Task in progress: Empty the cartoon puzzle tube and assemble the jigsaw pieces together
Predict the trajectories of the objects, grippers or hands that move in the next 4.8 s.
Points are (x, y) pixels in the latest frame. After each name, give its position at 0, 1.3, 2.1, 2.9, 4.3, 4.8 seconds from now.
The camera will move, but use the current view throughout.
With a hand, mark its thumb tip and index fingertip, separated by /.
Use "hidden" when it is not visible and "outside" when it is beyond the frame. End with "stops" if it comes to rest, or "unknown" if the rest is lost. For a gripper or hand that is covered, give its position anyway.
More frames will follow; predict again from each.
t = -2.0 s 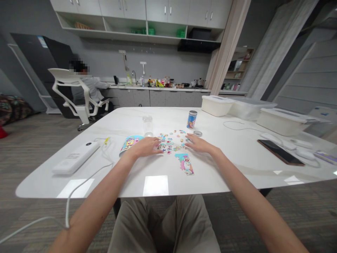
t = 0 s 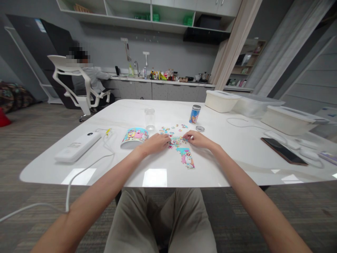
left hand: (167, 143)/(169, 144) (169, 144)/(171, 145) (165, 142)/(168, 144) (166, 141)/(169, 142) (174, 142)/(174, 142) (175, 143)/(174, 141)
right hand: (190, 140)/(183, 139) (193, 142)/(185, 141) (188, 140)/(185, 141) (188, 139)/(187, 140) (178, 144)/(178, 139) (177, 142)/(177, 139)

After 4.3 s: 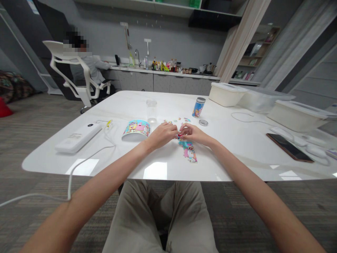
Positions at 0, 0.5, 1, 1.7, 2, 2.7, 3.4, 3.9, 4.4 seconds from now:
small pink jigsaw piece: (179, 134) (178, 132) (179, 132) (180, 133) (180, 132) (173, 130) (172, 129) (172, 129) hidden
left hand: (176, 135)/(176, 135) (177, 136)/(176, 134) (178, 135)/(177, 132) (177, 135)/(177, 131) (177, 135)/(176, 132) (170, 131)/(171, 130) (168, 131)/(168, 129) (162, 134)/(160, 133) (161, 135)/(162, 137)
right hand: (180, 138)/(181, 132) (179, 135)/(180, 133) (179, 136)/(180, 133) (180, 137)/(180, 132) (180, 138)/(179, 132) (180, 135)/(180, 128) (188, 131)/(186, 130) (185, 133)/(185, 131) (182, 136)/(181, 132)

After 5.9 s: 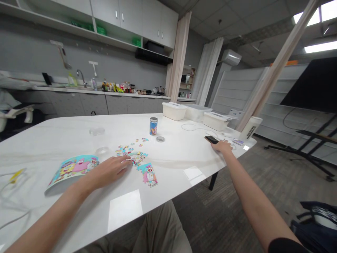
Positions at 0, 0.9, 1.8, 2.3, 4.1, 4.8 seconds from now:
black smartphone: (213, 141) (202, 140) (139, 159) (139, 159) (215, 143) (210, 144)
left hand: (124, 168)/(131, 165) (126, 168)/(133, 166) (137, 163)/(143, 165) (135, 164)/(142, 166) (122, 161)/(122, 160) (127, 168)/(126, 165)
right hand: (211, 144)/(220, 142) (199, 146)/(205, 144) (137, 175)/(151, 155) (138, 173)/(150, 154) (216, 144)/(218, 145) (142, 154)/(135, 156)

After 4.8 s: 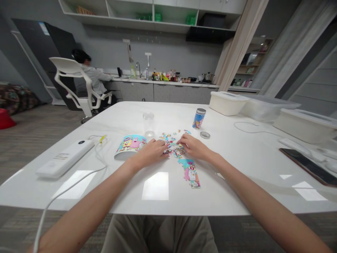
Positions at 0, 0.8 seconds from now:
left hand: (168, 155)/(167, 151) (174, 155)/(173, 155)
right hand: (184, 145)/(177, 145) (181, 152)/(179, 153)

